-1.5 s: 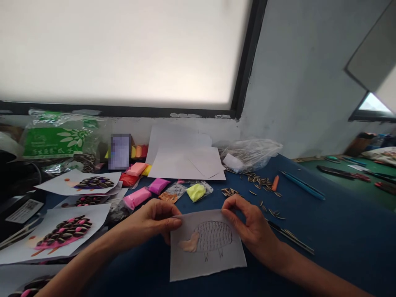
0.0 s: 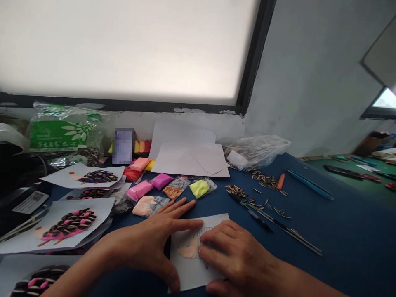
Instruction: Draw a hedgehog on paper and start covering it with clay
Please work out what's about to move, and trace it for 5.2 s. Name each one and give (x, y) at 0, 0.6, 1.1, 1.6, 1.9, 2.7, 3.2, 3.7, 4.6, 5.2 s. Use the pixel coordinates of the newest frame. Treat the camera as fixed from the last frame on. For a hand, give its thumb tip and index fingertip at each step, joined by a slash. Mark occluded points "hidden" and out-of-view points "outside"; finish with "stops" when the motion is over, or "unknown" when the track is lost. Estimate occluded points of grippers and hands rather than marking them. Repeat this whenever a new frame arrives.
paper with hedgehog drawing and peach clay face: (197, 250) (199, 244) (200, 238) (199, 236) (199, 235) (201, 230) (202, 230) (202, 234) stops
left hand: (176, 294)/(202, 220) (180, 282)/(199, 212) (185, 283)/(200, 212) (186, 289)/(201, 213) (186, 288)/(201, 212) (184, 289)/(204, 213) (184, 289)/(204, 211) stops
right hand: (205, 283)/(200, 258) (206, 269)/(205, 257) (206, 266)/(197, 247) (202, 273)/(192, 247) (201, 270)/(191, 247) (197, 249)/(185, 242) (195, 253)/(185, 243) (192, 261)/(183, 244) (197, 252)/(188, 243) (197, 256)/(187, 241)

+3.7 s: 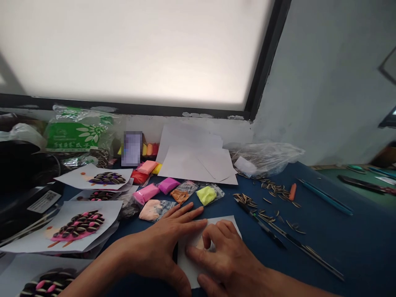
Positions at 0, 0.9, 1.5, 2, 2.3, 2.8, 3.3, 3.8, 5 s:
right hand: (198, 276)/(189, 256) (205, 266)/(195, 255) (205, 271)/(194, 254) (209, 261)/(202, 250) (211, 269)/(201, 254) (206, 268)/(199, 243) (204, 271)/(197, 249) (209, 285)/(196, 257) outside/(188, 255)

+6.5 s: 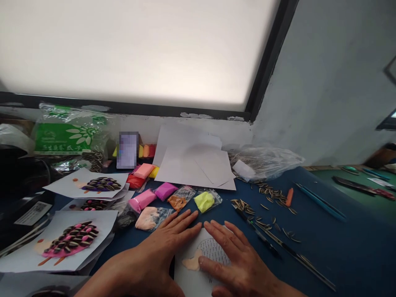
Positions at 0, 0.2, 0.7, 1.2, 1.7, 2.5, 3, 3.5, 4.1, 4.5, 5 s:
left hand: outside/(202, 224) outside/(203, 223) outside/(203, 224) outside/(203, 225) outside/(207, 223) outside/(210, 227) outside/(207, 228) (189, 295)/(206, 224) (191, 294)/(207, 223) (187, 294)/(205, 225) outside/(204, 223)
right hand: (206, 294)/(198, 259) outside/(194, 264) (202, 289)/(191, 267) (198, 275)/(184, 264) (201, 255)/(194, 250) (198, 265)/(193, 255) (199, 264)/(194, 255) (202, 260)/(195, 246) (190, 260)/(186, 235) (192, 263)/(180, 246) (192, 274)/(187, 240)

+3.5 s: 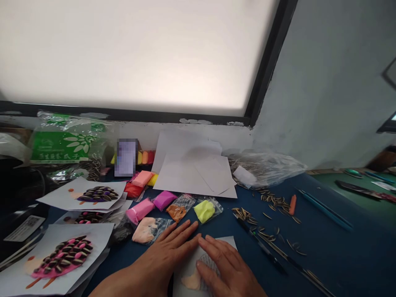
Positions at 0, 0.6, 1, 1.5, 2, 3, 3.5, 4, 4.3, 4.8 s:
paper with hedgehog drawing and peach clay face: (200, 269) (200, 272) (202, 272) (202, 275) (201, 273) (202, 273) (201, 270) (201, 272) (203, 273) (214, 268)
left hand: outside/(206, 236) outside/(207, 236) outside/(205, 236) outside/(204, 235) outside/(207, 236) outside/(203, 236) outside/(203, 237) outside/(203, 234) outside/(201, 232) (190, 285)/(196, 223)
right hand: (202, 279)/(194, 262) (188, 278)/(184, 249) (191, 283)/(178, 263) (191, 296)/(186, 256) (192, 287)/(184, 254) (196, 293)/(183, 276) (208, 289)/(194, 265) outside/(193, 262) (215, 263)/(205, 236) (226, 238)/(226, 247)

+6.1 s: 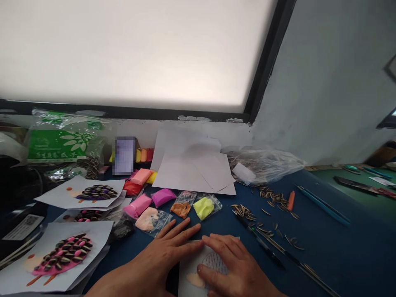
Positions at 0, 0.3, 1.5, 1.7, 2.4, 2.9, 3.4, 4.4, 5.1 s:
paper with hedgehog drawing and peach clay face: (207, 263) (207, 265) (209, 274) (208, 273) (208, 270) (208, 268) (208, 269) (208, 274) (208, 272)
right hand: (202, 287)/(200, 270) (203, 285)/(199, 270) (209, 294)/(199, 278) outside/(195, 277) (212, 296)/(208, 268) outside/(204, 268) outside/(204, 264) outside/(198, 263) outside/(192, 273)

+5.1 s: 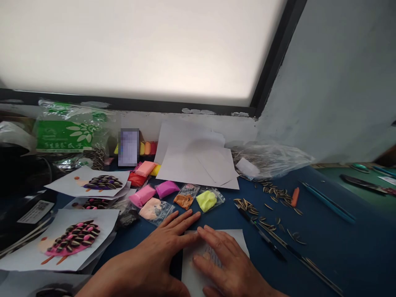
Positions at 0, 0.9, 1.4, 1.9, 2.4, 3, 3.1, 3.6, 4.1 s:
paper with hedgehog drawing and peach clay face: (210, 261) (212, 267) (211, 260) (204, 264) (204, 259) (204, 254) stops
left hand: outside/(206, 229) outside/(202, 222) (191, 229)/(191, 231) (183, 232)/(181, 243) (180, 237)/(178, 245) (182, 275)/(203, 228) (183, 289)/(205, 229) (185, 290)/(206, 228) unknown
right hand: (199, 287)/(194, 261) (225, 241)/(216, 238) (227, 225)/(221, 238) (215, 270)/(211, 278) (215, 271)/(208, 275) (210, 266)/(201, 266) (205, 276)/(198, 264) (197, 294)/(192, 258) (210, 282)/(199, 254)

